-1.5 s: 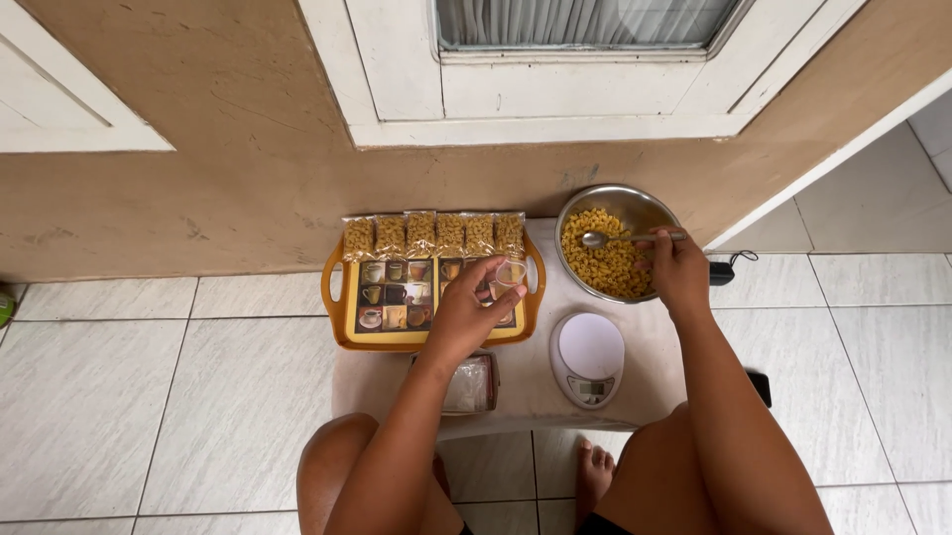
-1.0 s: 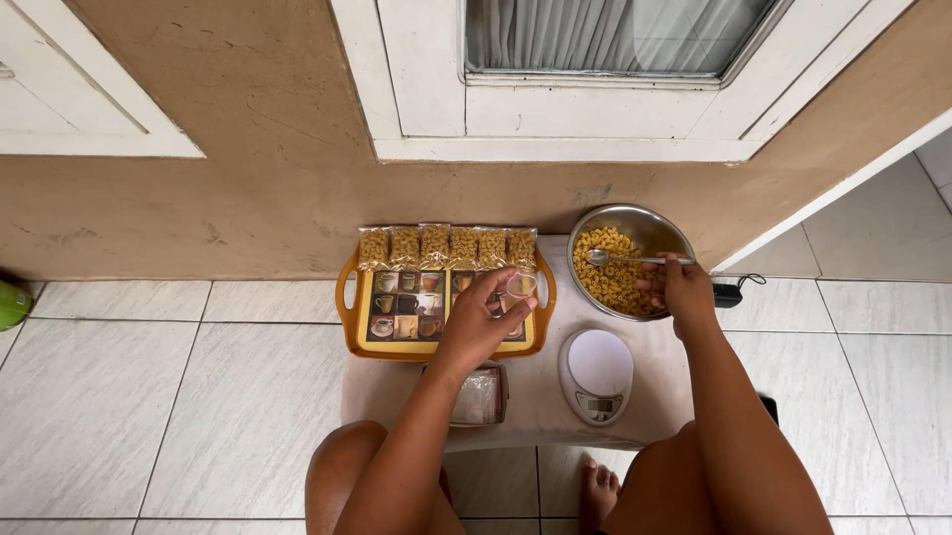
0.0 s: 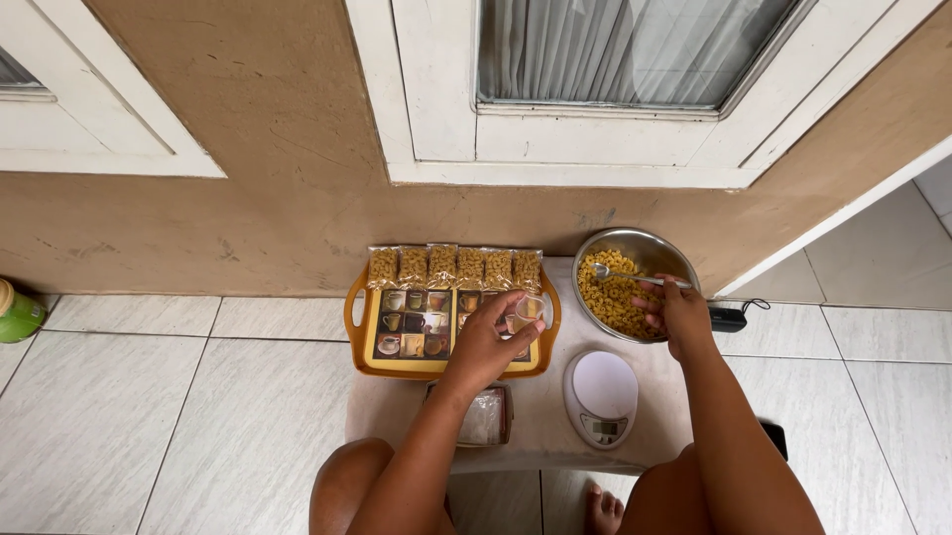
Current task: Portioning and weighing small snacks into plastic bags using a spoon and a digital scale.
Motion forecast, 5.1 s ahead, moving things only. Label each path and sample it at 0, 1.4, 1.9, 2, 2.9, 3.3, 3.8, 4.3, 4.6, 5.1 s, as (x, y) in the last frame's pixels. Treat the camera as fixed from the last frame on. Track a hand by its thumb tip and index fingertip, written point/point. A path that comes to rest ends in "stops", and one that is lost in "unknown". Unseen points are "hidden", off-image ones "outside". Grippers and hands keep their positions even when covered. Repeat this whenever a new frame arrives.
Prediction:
long metal spoon: (637, 276) (622, 276) (636, 282) (636, 281) (634, 281) (633, 280) (635, 279) (643, 273) (620, 290) (638, 277)

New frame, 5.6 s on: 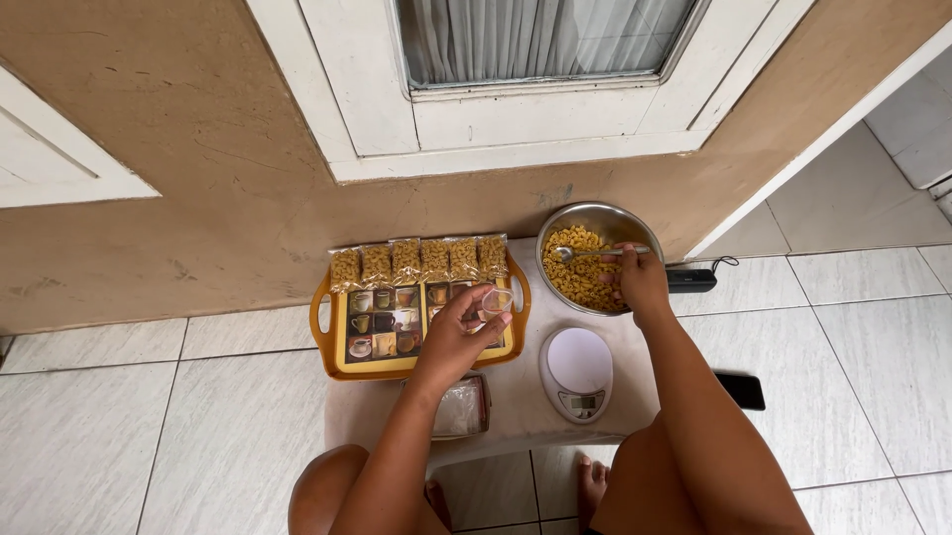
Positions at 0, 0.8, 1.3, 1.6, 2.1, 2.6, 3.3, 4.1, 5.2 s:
right hand: (631, 248)/(611, 249) (643, 243)/(618, 242) (632, 262)/(607, 264) (644, 242)/(630, 244) (630, 248)/(615, 249) (631, 251)/(617, 251) (652, 239)/(633, 238) (642, 242)/(624, 241) (638, 248)/(624, 247)

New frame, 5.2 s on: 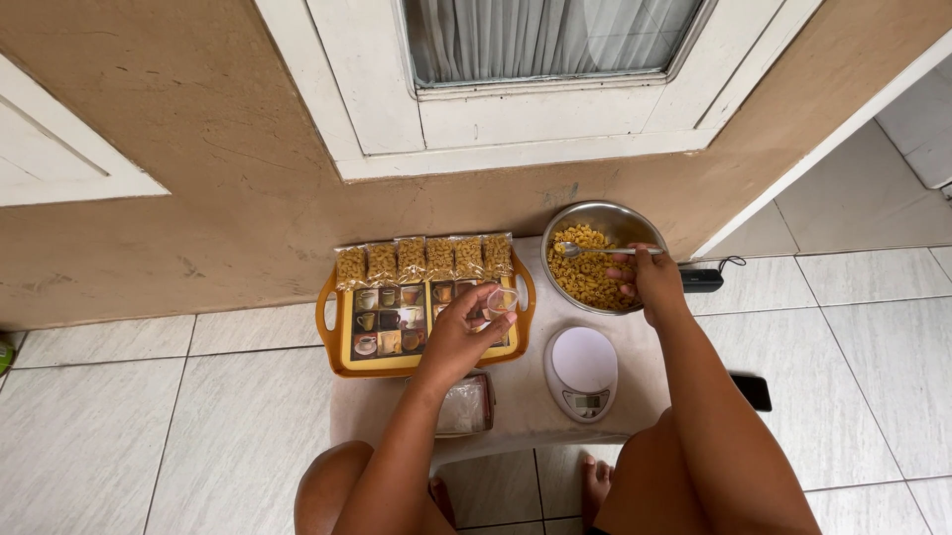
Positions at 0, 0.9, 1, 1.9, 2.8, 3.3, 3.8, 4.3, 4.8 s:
long metal spoon: (605, 251) (584, 269) (593, 256) (606, 253) (608, 250) (578, 272) (610, 246) (605, 253) (603, 254)
right hand: (644, 248)/(629, 246) (631, 267)/(609, 271) (643, 253)/(622, 254) (644, 248)/(627, 250) (645, 246)/(629, 246) (633, 260)/(610, 265) (650, 239)/(633, 242) (635, 248)/(618, 249) (636, 250)/(621, 251)

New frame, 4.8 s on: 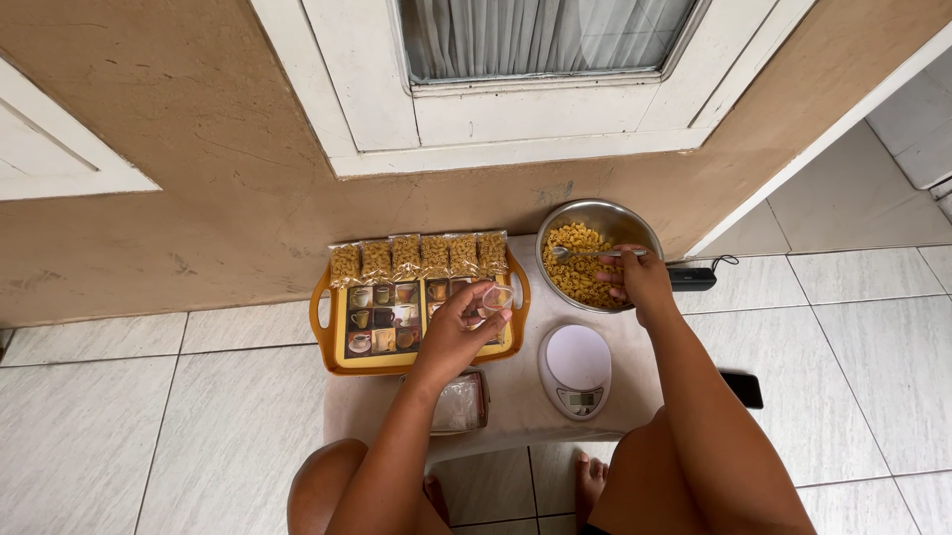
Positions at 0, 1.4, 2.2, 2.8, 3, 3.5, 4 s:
right hand: (629, 249)/(614, 250) (634, 248)/(618, 250) (644, 240)/(621, 240) (646, 239)/(624, 240) (645, 241)/(628, 244) (630, 246)/(614, 248) (638, 245)/(621, 248)

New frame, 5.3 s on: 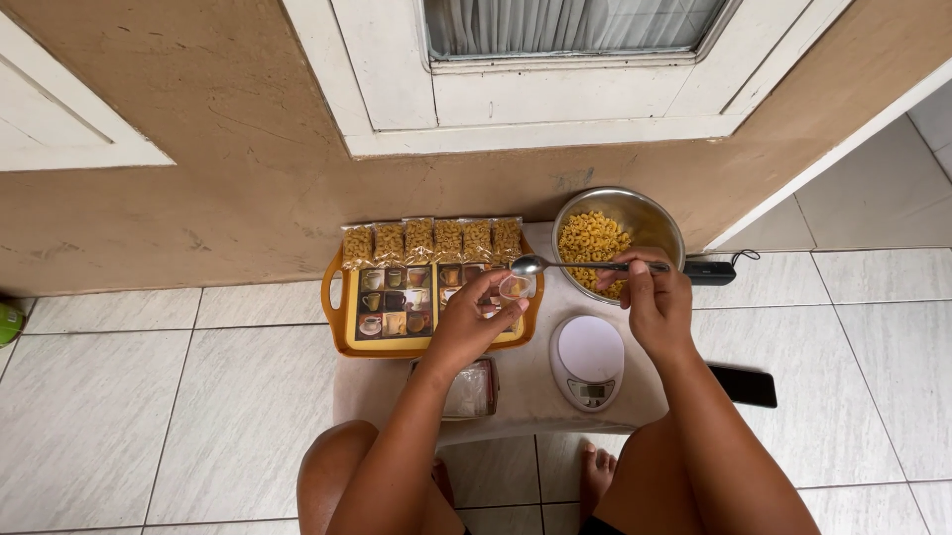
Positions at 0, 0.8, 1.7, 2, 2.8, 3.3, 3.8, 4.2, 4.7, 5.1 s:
long metal spoon: (588, 265) (615, 242) (617, 242) (619, 238) (606, 242) (625, 241) (616, 243) (623, 238) (591, 254) (615, 232)
right hand: (639, 260)/(618, 262) (649, 237)/(631, 238) (654, 237)/(636, 238) (661, 235)/(642, 235) (668, 244)/(641, 241) (660, 233)/(641, 236) (653, 239)/(633, 240) (663, 235)/(644, 236) (651, 242)/(625, 246) (673, 235)/(648, 231)

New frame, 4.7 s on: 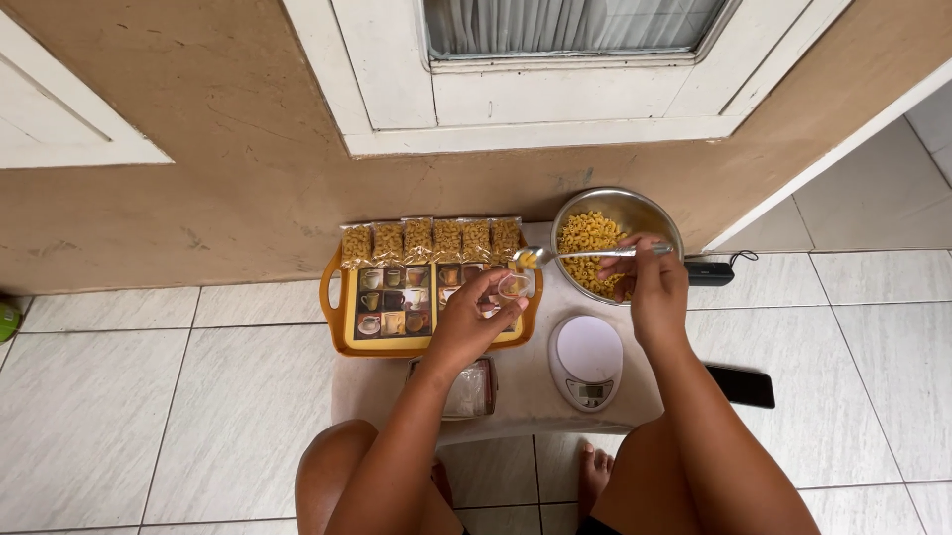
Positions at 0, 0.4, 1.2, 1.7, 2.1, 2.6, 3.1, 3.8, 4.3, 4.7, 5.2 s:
long metal spoon: (589, 254) (613, 232) (624, 237) (613, 244) (617, 244) (624, 233) (585, 264) (623, 242) (614, 242) (619, 239) (608, 248)
left hand: (521, 305)/(508, 274) (515, 299)/(505, 271) (510, 289)/(502, 265) (521, 302)/(509, 276) (521, 303)/(510, 277) (524, 306)/(512, 277) (524, 312)/(508, 282) (519, 304)/(508, 275) (521, 303)/(508, 275) (525, 306)/(511, 277) (525, 312)/(512, 281)
right hand: (649, 243)/(623, 247) (671, 235)/(646, 232) (663, 229)/(644, 231) (649, 237)/(631, 240) (652, 239)/(633, 241) (670, 229)/(649, 229) (634, 254)/(613, 257) (656, 235)/(641, 238) (648, 238)/(630, 240) (658, 235)/(638, 236) (668, 243)/(640, 242)

